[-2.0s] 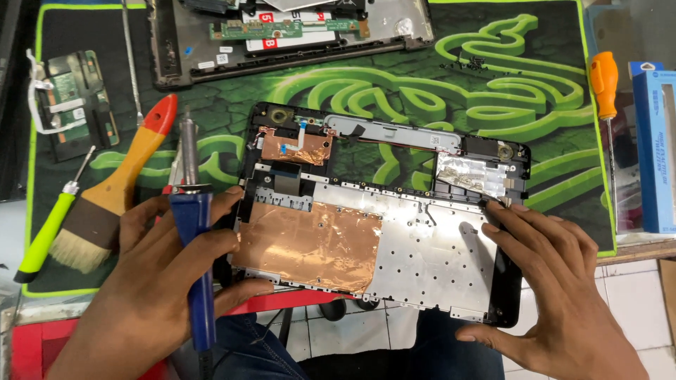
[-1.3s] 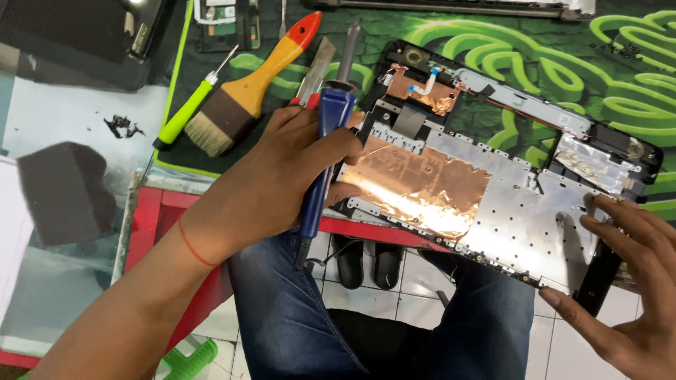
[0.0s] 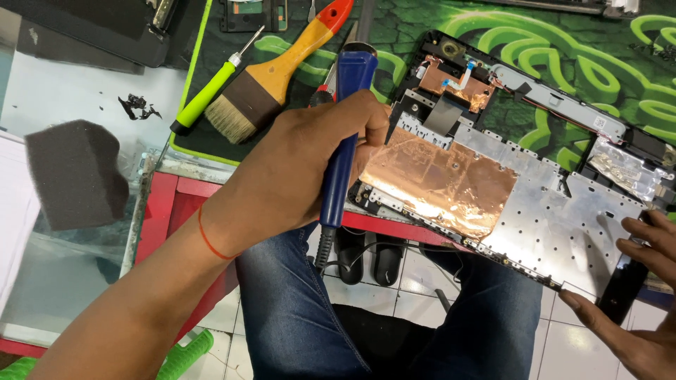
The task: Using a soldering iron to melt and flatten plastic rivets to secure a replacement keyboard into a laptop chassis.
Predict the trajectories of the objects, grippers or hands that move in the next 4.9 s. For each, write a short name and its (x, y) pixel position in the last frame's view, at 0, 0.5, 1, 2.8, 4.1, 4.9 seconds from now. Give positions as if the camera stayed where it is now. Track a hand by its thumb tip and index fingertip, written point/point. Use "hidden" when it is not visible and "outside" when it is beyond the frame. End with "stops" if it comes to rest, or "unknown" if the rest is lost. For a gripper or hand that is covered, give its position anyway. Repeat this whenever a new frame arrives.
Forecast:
blue soldering iron: (351, 100) (368, 121) (372, 122) (379, 129) (369, 113) (347, 188)
laptop keyboard chassis with copper foil: (523, 177) (543, 186) (541, 190) (534, 176) (530, 172) (529, 173)
left hand: (367, 149)/(363, 152) (373, 175)/(380, 163) (381, 179)/(385, 165) (390, 182)/(398, 164) (395, 163)/(393, 154) unknown
right hand: (571, 303)/(624, 237) (618, 301)/(658, 249) (603, 309)/(656, 253) unknown

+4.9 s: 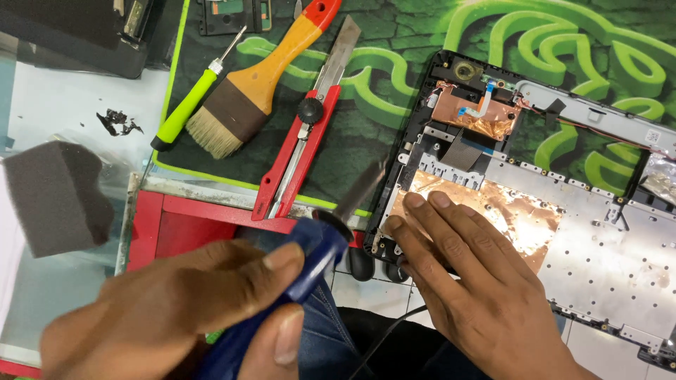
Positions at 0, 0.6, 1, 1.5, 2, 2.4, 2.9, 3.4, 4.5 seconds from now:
blue soldering iron: (332, 232) (308, 314) (353, 298) (361, 260) (385, 232) (393, 208) (326, 249) (250, 211) hidden
laptop keyboard chassis with copper foil: (560, 206) (593, 251) (572, 253) (557, 275) (569, 313) (595, 316) (570, 222) (556, 198) (591, 241)
right hand: (407, 260)/(394, 218) (491, 313)/(408, 267) (442, 280)/(393, 230) (403, 276)/(406, 181) (422, 264)/(436, 174) (438, 252)/(461, 167) (435, 224)/(408, 182) (435, 222)/(412, 176) (452, 219)/(419, 183)

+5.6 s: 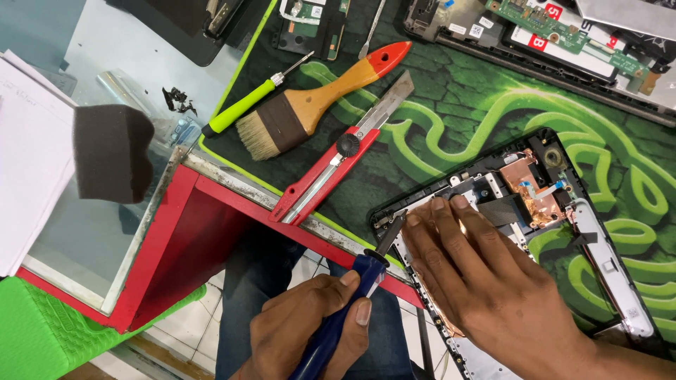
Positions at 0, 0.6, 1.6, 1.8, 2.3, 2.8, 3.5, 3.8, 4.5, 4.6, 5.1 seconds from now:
blue soldering iron: (354, 290) (372, 287) (376, 241) (392, 244) (357, 289) (369, 274) (383, 281) (390, 283) (411, 226) (415, 228) (370, 250)
laptop keyboard chassis with copper foil: (528, 280) (533, 280) (543, 294) (549, 296) (549, 295) (544, 290) (547, 292) (547, 293) (550, 287) (551, 288) (554, 291)
left hand: (368, 308)/(356, 286) (387, 298)/(384, 284) (430, 282)/(416, 255) (435, 277)/(414, 259) (384, 363)/(355, 276) (380, 277)/(370, 270) (409, 277)/(397, 277) (407, 302)/(398, 275) (458, 265)/(436, 235) (455, 269)/(433, 243) (416, 324)/(400, 268)
right hand: (416, 262)/(414, 220) (419, 264)/(415, 219) (424, 272)/(415, 225) (426, 273)/(419, 225) (426, 278)/(419, 227) (428, 286)/(426, 228) (434, 281)/(428, 229) (433, 286)/(421, 230) (427, 281)/(431, 227) (428, 281)/(433, 224) (436, 291)/(447, 223)

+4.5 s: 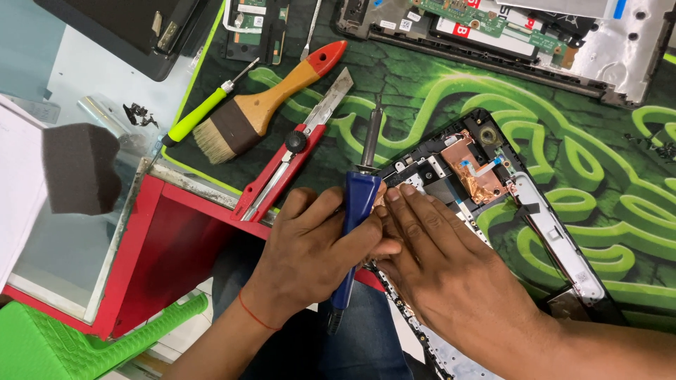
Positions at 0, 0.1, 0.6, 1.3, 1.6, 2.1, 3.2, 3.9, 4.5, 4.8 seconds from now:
blue soldering iron: (357, 209) (361, 210) (313, 232) (321, 186) (368, 155) (329, 241) (348, 273) (341, 271) (270, 315) (282, 311)
laptop keyboard chassis with copper foil: (486, 253) (487, 255) (488, 256) (478, 234) (486, 235) (484, 251) (485, 223) stops
left hand: (400, 241)/(382, 215) (399, 245)/(379, 223) (353, 295)/(347, 248) (364, 255)/(363, 208) (405, 198)/(393, 185) (351, 262)/(355, 254) (348, 287)/(362, 293) (346, 289)/(359, 290) (275, 361)/(256, 309) (276, 320)/(280, 303)
right hand: (381, 260)/(378, 208) (382, 261)/(380, 206) (393, 270)/(395, 205) (443, 219)/(444, 174) (448, 219)/(449, 171) (407, 277)/(407, 188) (375, 250)/(397, 250) (387, 230)/(414, 234) (384, 230)/(401, 239) (396, 229)/(409, 242)

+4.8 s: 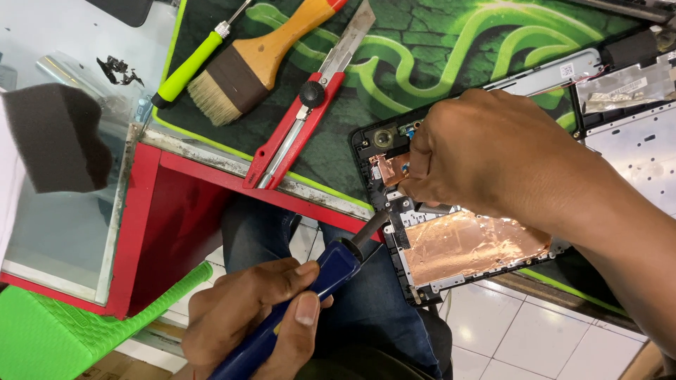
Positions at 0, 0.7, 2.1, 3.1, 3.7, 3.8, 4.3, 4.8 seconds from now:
blue soldering iron: (317, 283) (328, 270) (363, 213) (342, 283) (347, 267) (351, 271) (358, 280) (358, 220)
left hand: (313, 293)/(313, 274) (330, 279)/(321, 267) (416, 259)/(380, 247) (337, 300)/(332, 274) (349, 282)/(341, 265) (354, 285)/(352, 262) (370, 295)/(364, 272) (410, 286)/(382, 256)
right hand: (424, 187)/(438, 200) (413, 191)/(432, 196) (412, 184)/(467, 191) (439, 175)/(458, 201) (437, 181)/(460, 202) (438, 181)/(463, 202) (439, 177)/(473, 200) (430, 170)/(482, 185)

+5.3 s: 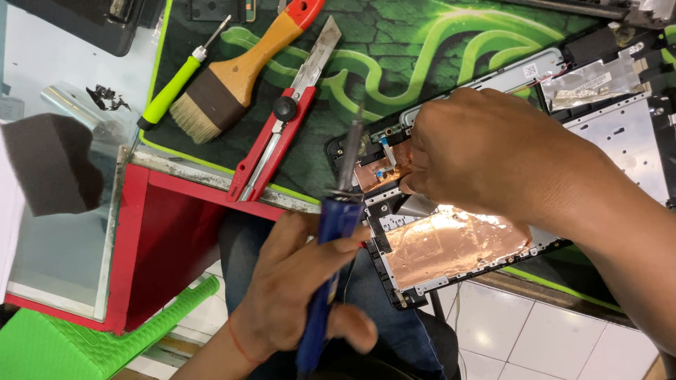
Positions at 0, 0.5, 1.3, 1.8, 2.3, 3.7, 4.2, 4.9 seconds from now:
blue soldering iron: (334, 234) (327, 274) (323, 263) (339, 218) (363, 219) (332, 260) (316, 209) (355, 234)
left hand: (378, 332)/(354, 243) (326, 286)/(320, 271) (329, 268)/(312, 273) (386, 286)/(374, 243) (405, 289)/(381, 237) (336, 268)/(317, 264) (354, 269)/(345, 223) (392, 271)/(370, 257)
right hand: (420, 180)/(469, 181) (422, 178)/(475, 186) (422, 178)/(472, 186) (412, 184)/(460, 177) (423, 181)/(477, 183) (424, 179)/(473, 185) (424, 176)/(485, 186) (412, 188)/(471, 187)

